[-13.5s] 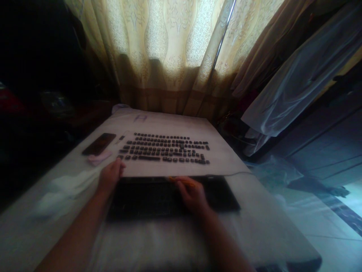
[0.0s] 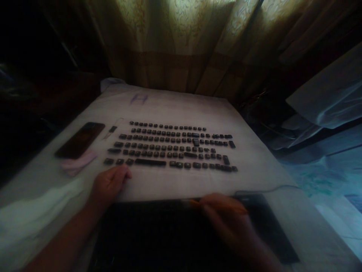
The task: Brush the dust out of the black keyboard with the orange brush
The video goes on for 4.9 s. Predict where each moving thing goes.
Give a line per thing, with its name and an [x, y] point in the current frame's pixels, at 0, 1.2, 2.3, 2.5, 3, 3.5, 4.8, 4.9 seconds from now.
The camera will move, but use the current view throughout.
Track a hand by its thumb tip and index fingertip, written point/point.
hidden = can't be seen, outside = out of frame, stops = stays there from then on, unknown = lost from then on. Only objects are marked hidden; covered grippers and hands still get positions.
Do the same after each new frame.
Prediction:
orange brush: [218, 206] [216, 213] [214, 215] [214, 214] [215, 219] [210, 217] stops
right hand: [208, 203]/[201, 209] [204, 208]/[195, 208] [203, 211]/[193, 210] [203, 211]/[194, 209] [203, 215]/[195, 216] [198, 215]/[190, 213] stops

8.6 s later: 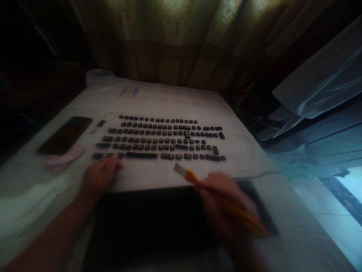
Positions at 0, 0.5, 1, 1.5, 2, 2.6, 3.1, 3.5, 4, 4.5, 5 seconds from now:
orange brush: [218, 198] [199, 201] [194, 205] [192, 205] [193, 206] [190, 204] stops
right hand: [199, 191]/[195, 192] [187, 194]/[185, 199] [181, 199]/[179, 202] [180, 199]/[175, 199] [180, 200]/[177, 201] [180, 197]/[176, 199] [182, 199]/[177, 202] [180, 198]/[175, 201] [181, 200]/[176, 200] [182, 197]/[177, 201] [183, 197]/[176, 198]

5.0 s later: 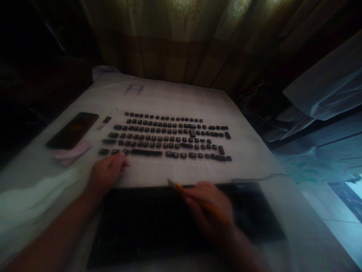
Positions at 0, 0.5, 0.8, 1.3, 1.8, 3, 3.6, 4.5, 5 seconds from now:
orange brush: [199, 202] [199, 203] [195, 201] [196, 199] [191, 205] [192, 207] [188, 205] [181, 207] [179, 204]
left hand: [123, 155]/[125, 167] [124, 155]/[125, 166] [124, 155]/[125, 167] [123, 155]/[125, 167] [123, 155]/[125, 167] [124, 155]/[125, 167] [123, 155]/[125, 167] [114, 154]/[118, 167] [114, 152]/[119, 166]
right hand: [190, 196]/[182, 196] [189, 197]/[182, 199] [187, 196]/[180, 198] [189, 196]/[181, 195] [185, 202]/[178, 201] [184, 204]/[176, 202] [182, 201]/[174, 201] [179, 205]/[172, 208] [176, 201]/[173, 208]

